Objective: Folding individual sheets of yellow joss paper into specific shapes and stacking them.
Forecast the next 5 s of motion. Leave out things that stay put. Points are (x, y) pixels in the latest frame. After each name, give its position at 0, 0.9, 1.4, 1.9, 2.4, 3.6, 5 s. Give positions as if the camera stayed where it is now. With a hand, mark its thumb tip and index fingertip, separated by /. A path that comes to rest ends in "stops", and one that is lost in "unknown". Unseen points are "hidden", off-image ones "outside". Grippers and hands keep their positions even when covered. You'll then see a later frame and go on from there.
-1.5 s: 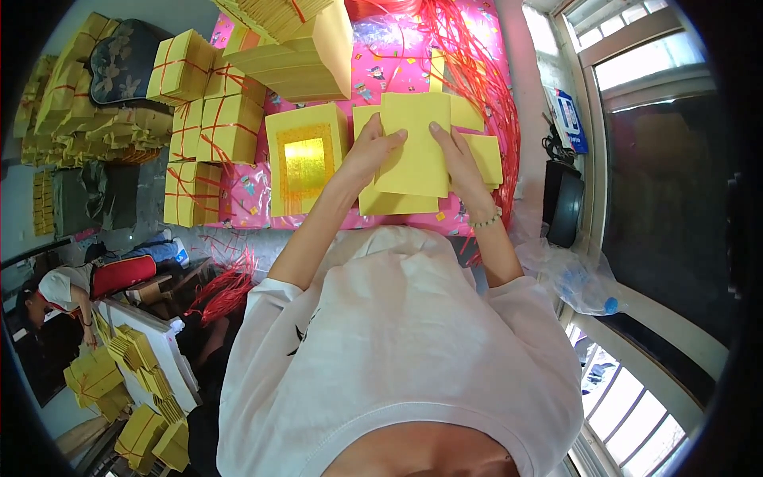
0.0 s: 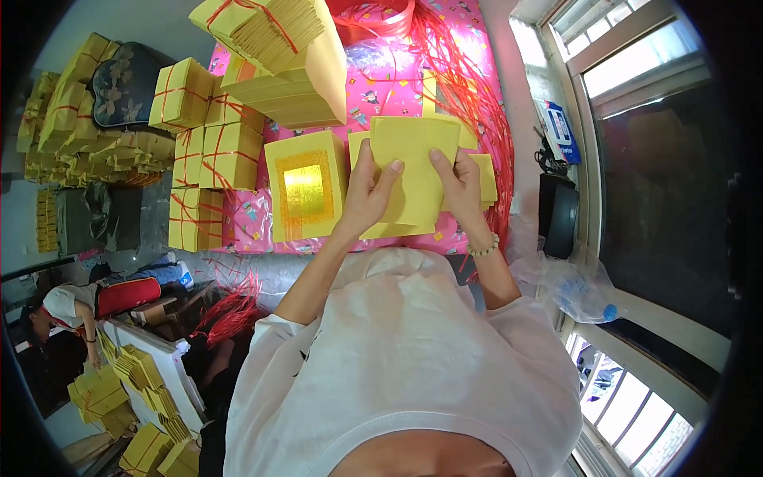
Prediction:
yellow joss paper sheaf with silver foil: (411, 169) (403, 190) (407, 195) (399, 197) (396, 195) (427, 208) (462, 180)
left hand: (402, 161)/(396, 140) (396, 171)/(396, 157) (399, 174)/(402, 164) (394, 176)/(398, 169) (388, 176)/(391, 166) (414, 191)/(410, 164) (445, 171)/(442, 153)
right hand: (433, 155)/(426, 141) (433, 166)/(426, 174) (421, 192)/(418, 205) (414, 200)/(412, 212) (411, 214)/(411, 223) (449, 188)/(439, 193) (480, 188)/(483, 189)

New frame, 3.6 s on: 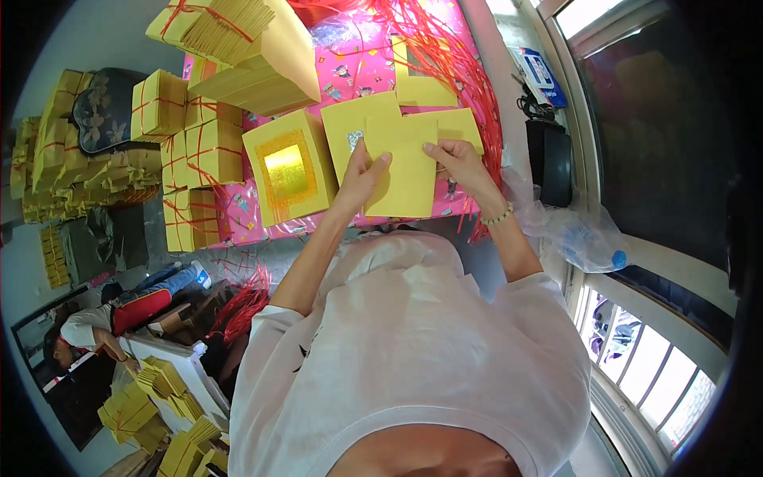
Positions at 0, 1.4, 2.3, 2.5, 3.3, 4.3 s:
yellow joss paper sheaf with silver foil: (402, 167) (446, 136) stops
yellow joss paper sheaf with silver foil: (360, 137) (360, 137) (360, 137) (360, 137) (360, 137) (371, 154)
left hand: (390, 154)/(383, 128) (427, 132)/(421, 114) (426, 145)/(422, 120) (424, 146)/(426, 116) (378, 198)/(375, 183) (380, 204)/(373, 191)
right hand: (426, 145)/(419, 152) (467, 145)/(470, 145) (425, 162)/(455, 138) unknown

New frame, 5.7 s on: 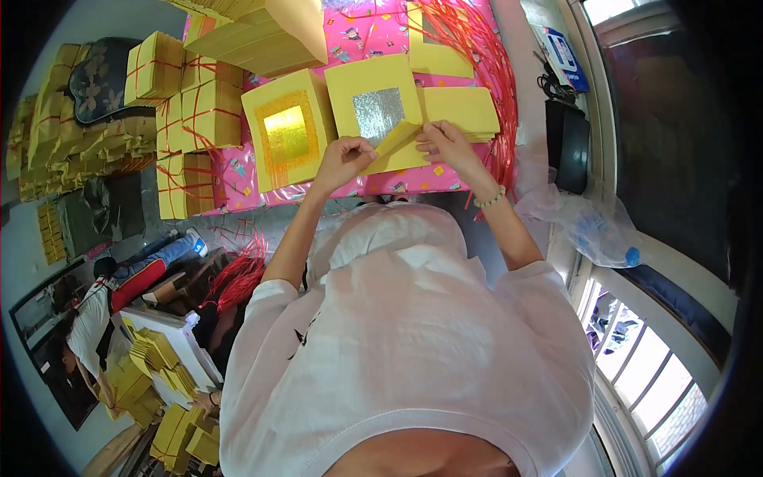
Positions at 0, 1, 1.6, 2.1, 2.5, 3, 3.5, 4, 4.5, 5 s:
yellow joss paper sheaf with silver foil: (378, 114) (377, 114) (381, 107) (374, 102) (383, 113) (384, 102) (390, 110) (394, 131) (393, 98) (393, 100)
left hand: (373, 155)/(372, 158) (371, 159)/(367, 162) (342, 110)/(321, 95) (349, 109)/(342, 88) (368, 125)/(379, 101) (366, 113)/(376, 90) (353, 113)/(371, 97) (377, 122)/(385, 107) (361, 104)/(376, 90) (330, 109)/(356, 95)
right hand: (426, 126)/(422, 130) (419, 100)/(415, 118) (418, 113)/(413, 102) (427, 94)/(416, 85) (424, 102)/(417, 89) (428, 105)/(428, 71) (442, 128)/(426, 112) (450, 140)/(427, 130) (438, 103)/(431, 73) (434, 106)/(434, 84)

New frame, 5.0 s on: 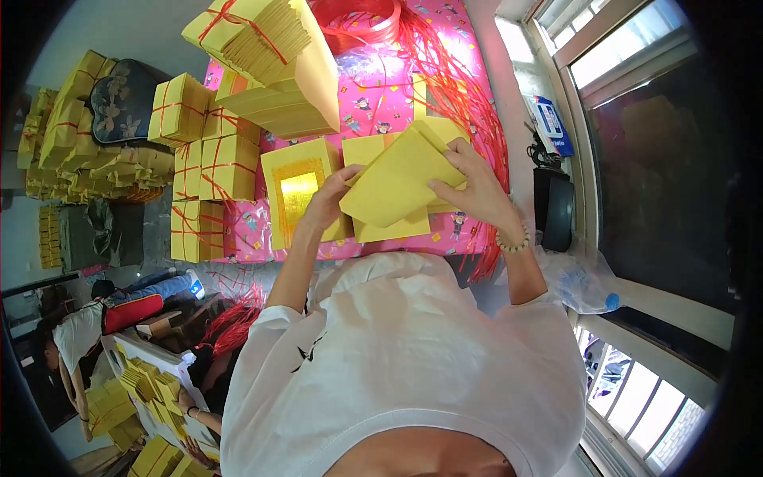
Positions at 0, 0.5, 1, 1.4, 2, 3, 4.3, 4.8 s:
yellow joss paper sheaf with silver foil: (401, 175) (391, 187) (395, 180) (403, 171) (407, 164) (410, 173) stops
left hand: (346, 181)/(368, 169) (384, 197)/(387, 182) (386, 194)/(388, 180) (396, 180)/(390, 155) (401, 159)/(395, 140) (401, 183)/(396, 167) (409, 173)/(401, 152) (410, 161)/(406, 147)
right hand: (436, 184)/(437, 164) (406, 193)/(407, 165) (425, 169)/(407, 167) (417, 167)/(420, 146) (421, 152)/(420, 140) (415, 185)/(421, 163) (432, 171)/(428, 157) (435, 152)/(424, 150)

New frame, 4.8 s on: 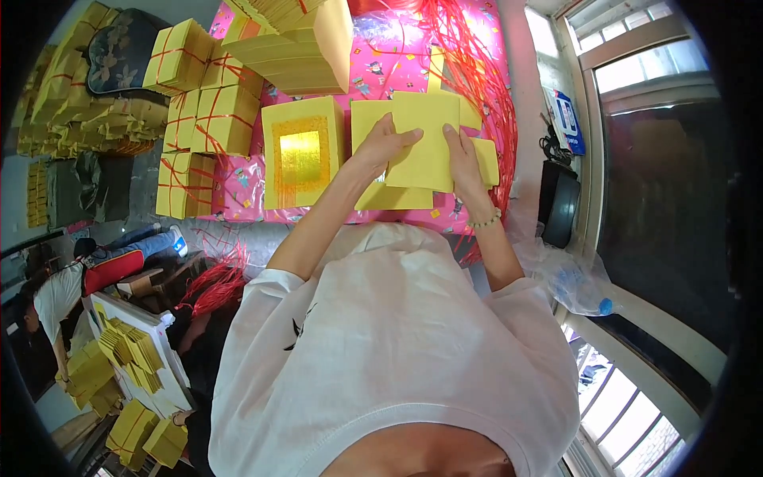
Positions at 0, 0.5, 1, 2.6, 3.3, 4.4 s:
yellow joss paper sheaf with silver foil: (423, 141) (425, 140) (430, 138) (420, 145) (409, 146) (400, 145)
left hand: (422, 131)/(418, 116) (422, 131)/(413, 116) (425, 137)/(415, 108) (419, 132)/(416, 115) (407, 136)/(402, 116) (399, 139)/(391, 116)
right hand: (449, 126)/(436, 122) (449, 126)/(440, 117) (454, 134)/(448, 119) (452, 106)/(438, 110) (430, 146)/(423, 153) (427, 183)/(421, 183)

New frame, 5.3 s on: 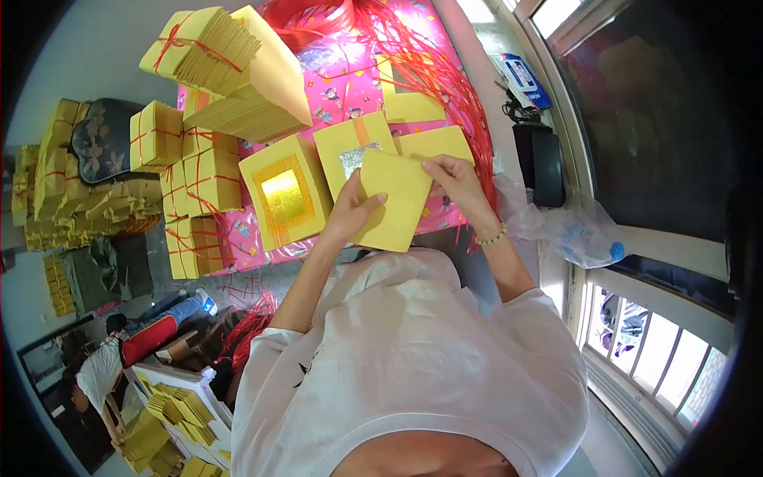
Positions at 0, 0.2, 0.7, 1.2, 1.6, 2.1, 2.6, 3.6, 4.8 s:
yellow joss paper sheaf with silver foil: (392, 199) (397, 207) (409, 193) (431, 165) (442, 142) (435, 153) stops
left hand: (387, 196)/(380, 168) (391, 201)/(388, 174) (403, 186)/(402, 164) (414, 166)/(417, 142) (430, 138)/(432, 120) (423, 155)/(426, 135) (423, 158)/(427, 137) (424, 159)/(432, 132) (367, 229)/(362, 210)
right hand: (426, 166)/(420, 170) (431, 180)/(425, 184) (418, 226)/(412, 224) (427, 207)/(421, 203) (455, 161)/(451, 161) (446, 171)/(444, 174) (442, 175)/(444, 182) (431, 180)/(450, 156) (409, 216)/(402, 197)

